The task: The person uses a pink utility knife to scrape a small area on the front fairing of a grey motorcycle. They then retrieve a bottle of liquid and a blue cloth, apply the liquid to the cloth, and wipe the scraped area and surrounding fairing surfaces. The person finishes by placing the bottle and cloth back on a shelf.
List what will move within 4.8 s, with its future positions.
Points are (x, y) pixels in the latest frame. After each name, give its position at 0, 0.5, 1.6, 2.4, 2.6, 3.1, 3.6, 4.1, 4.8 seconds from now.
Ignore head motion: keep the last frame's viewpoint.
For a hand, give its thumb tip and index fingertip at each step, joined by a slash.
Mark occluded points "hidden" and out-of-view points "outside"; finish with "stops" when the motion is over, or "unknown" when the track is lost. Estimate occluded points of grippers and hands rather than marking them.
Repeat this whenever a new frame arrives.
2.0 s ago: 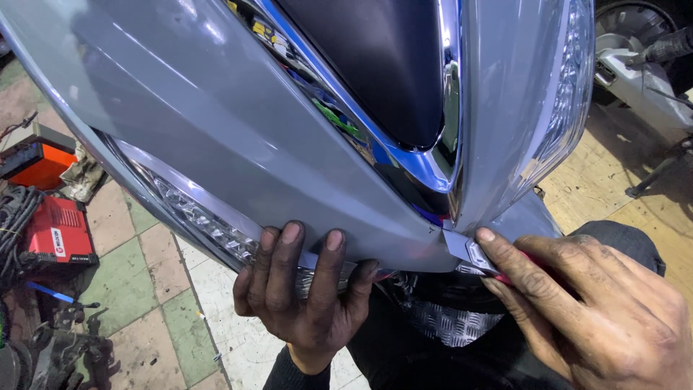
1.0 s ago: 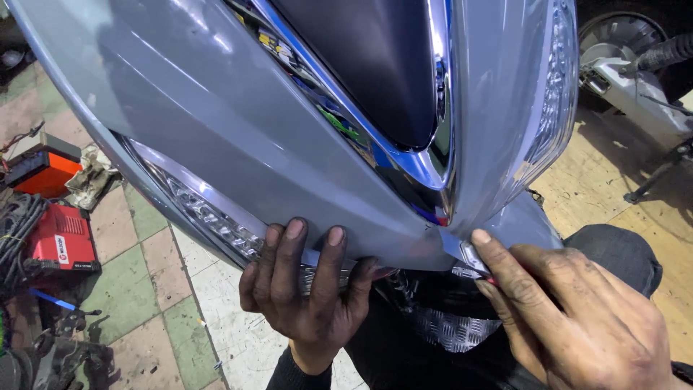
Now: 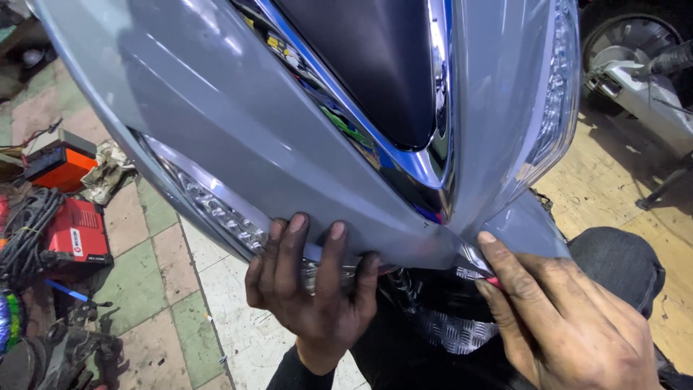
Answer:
pink utility knife: (494, 281) (562, 289) outside hidden hidden outside hidden hidden hidden
left hand: (373, 255)/(337, 230) (439, 289)/(427, 253) (498, 328)/(462, 289) unknown
right hand: (487, 274)/(489, 230) (541, 285)/(545, 246) outside/(679, 124) unknown

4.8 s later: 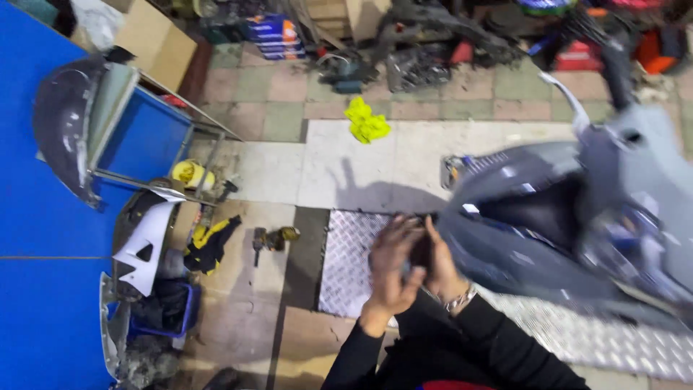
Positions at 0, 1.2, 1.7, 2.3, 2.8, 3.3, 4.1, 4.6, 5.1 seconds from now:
left hand: (418, 270)/(423, 230) outside outside outside (295, 8)/outside outside outside outside outside
right hand: (427, 218)/(399, 218) outside outside outside outside outside outside outside outside

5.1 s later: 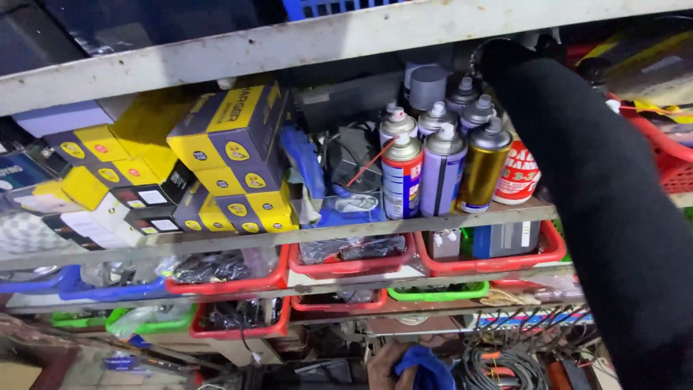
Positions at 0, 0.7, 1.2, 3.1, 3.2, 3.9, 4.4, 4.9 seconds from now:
blue cloth: (424, 368) outside outside outside outside outside outside outside
clear plastic bottle with white cap: hidden (544, 330) outside outside outside outside outside outside
left hand: (413, 357)/(421, 346) (408, 379)/(437, 355) outside outside outside outside outside outside
right hand: (397, 28)/(401, 13) (556, 377)/(630, 325) outside outside outside outside outside outside

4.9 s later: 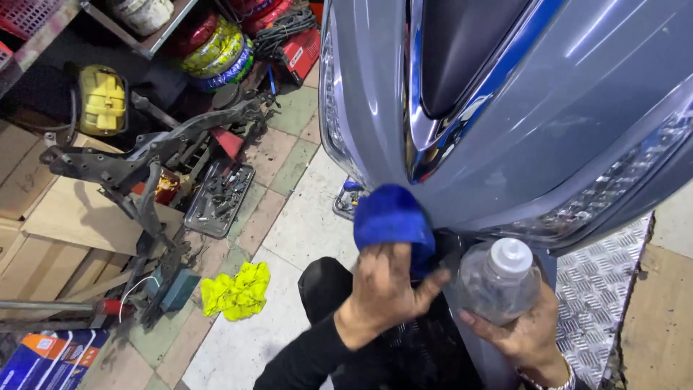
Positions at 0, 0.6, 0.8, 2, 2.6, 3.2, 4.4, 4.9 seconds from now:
blue cloth: (393, 222) (367, 169) (370, 181) (366, 187) (376, 213) (397, 223) (393, 247) (381, 185)
clear plastic bottle with white cap: (499, 282) (500, 283) (498, 282) (499, 288) (493, 290) (518, 302) (520, 313) (526, 309)
left hand: (450, 274)/(413, 221) (400, 210)/(391, 179) (390, 214)/(388, 199) (388, 219)/(392, 213) (403, 231)/(414, 225) (429, 242)/(431, 218) (374, 233)/(376, 214) (405, 207)/(402, 175)
right hand: (465, 314)/(493, 266) (468, 318)/(503, 267) (464, 323)/(501, 268) (468, 326)/(501, 270) (461, 322)/(491, 275) (554, 295)/(517, 273) (487, 351)/(523, 285) (513, 340)/(532, 289)

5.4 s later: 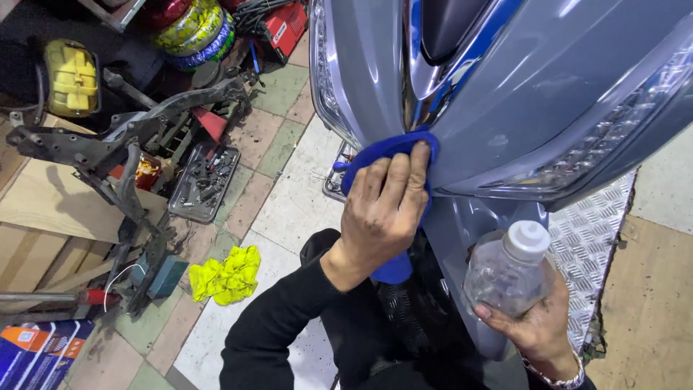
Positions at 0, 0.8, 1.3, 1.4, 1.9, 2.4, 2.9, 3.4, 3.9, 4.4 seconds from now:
blue cloth: (392, 168) (393, 166) (385, 209) (385, 202) (397, 210) (372, 154) (366, 214) (382, 163) (375, 155) (371, 154)
clear plastic bottle with white cap: (509, 271) (498, 276) (502, 277) (506, 276) (508, 274) (500, 279) (508, 277) (492, 272) (490, 263) (475, 258)
left hand: (415, 179)/(418, 146) (416, 173)/(426, 138) (382, 194)/(381, 164) (390, 198)/(388, 163) (404, 188)/(401, 145) (386, 179)/(391, 150) (327, 154)/(323, 114) (403, 183)/(415, 161) (381, 163)/(400, 138) (383, 161)/(403, 141)
right hand: (477, 310)/(511, 250) (464, 311)/(491, 250) (472, 314)/(506, 250) (475, 312)/(509, 249) (474, 312)/(508, 250) (474, 317)/(504, 253) (475, 311)/(517, 251) (462, 304)/(501, 248) (461, 299)/(501, 244) (448, 294)/(486, 236)

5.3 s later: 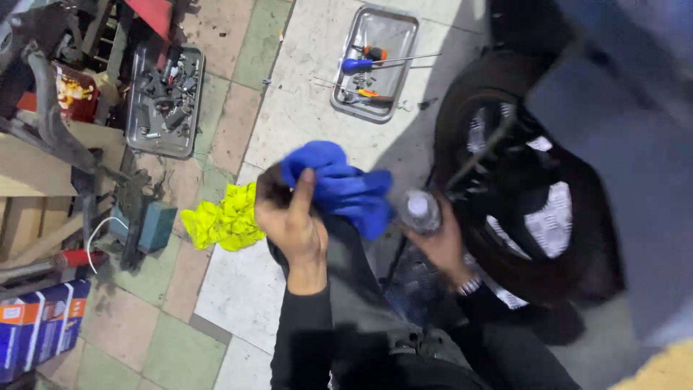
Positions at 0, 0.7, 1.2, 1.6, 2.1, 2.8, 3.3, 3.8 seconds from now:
blue cloth: (338, 186) (296, 110) (275, 107) (268, 115) (281, 89) (323, 41) (287, 122) (588, 148)
clear plastic bottle with white cap: (420, 211) (390, 144) (390, 144) (390, 144) (390, 144) hidden hidden hidden
thin metal pick tool: hidden hidden hidden hidden hidden (344, 182) (411, 259) hidden
left hand: (310, 170)/(291, 171) (267, 124)/(254, 124) (260, 137)/(249, 131) (258, 139)/(248, 137) (271, 106)/(265, 103) (299, 10)/outside (254, 96)/(298, 70) (573, 121)/(623, 94)
right hand: (400, 228)/(428, 194) (403, 157)/(414, 150) (380, 74)/(383, 75) (379, 68)/(382, 75) (369, 93)/(385, 91) (334, 196)/(337, 143) (405, 246)/(438, 226) (642, 352)/outside

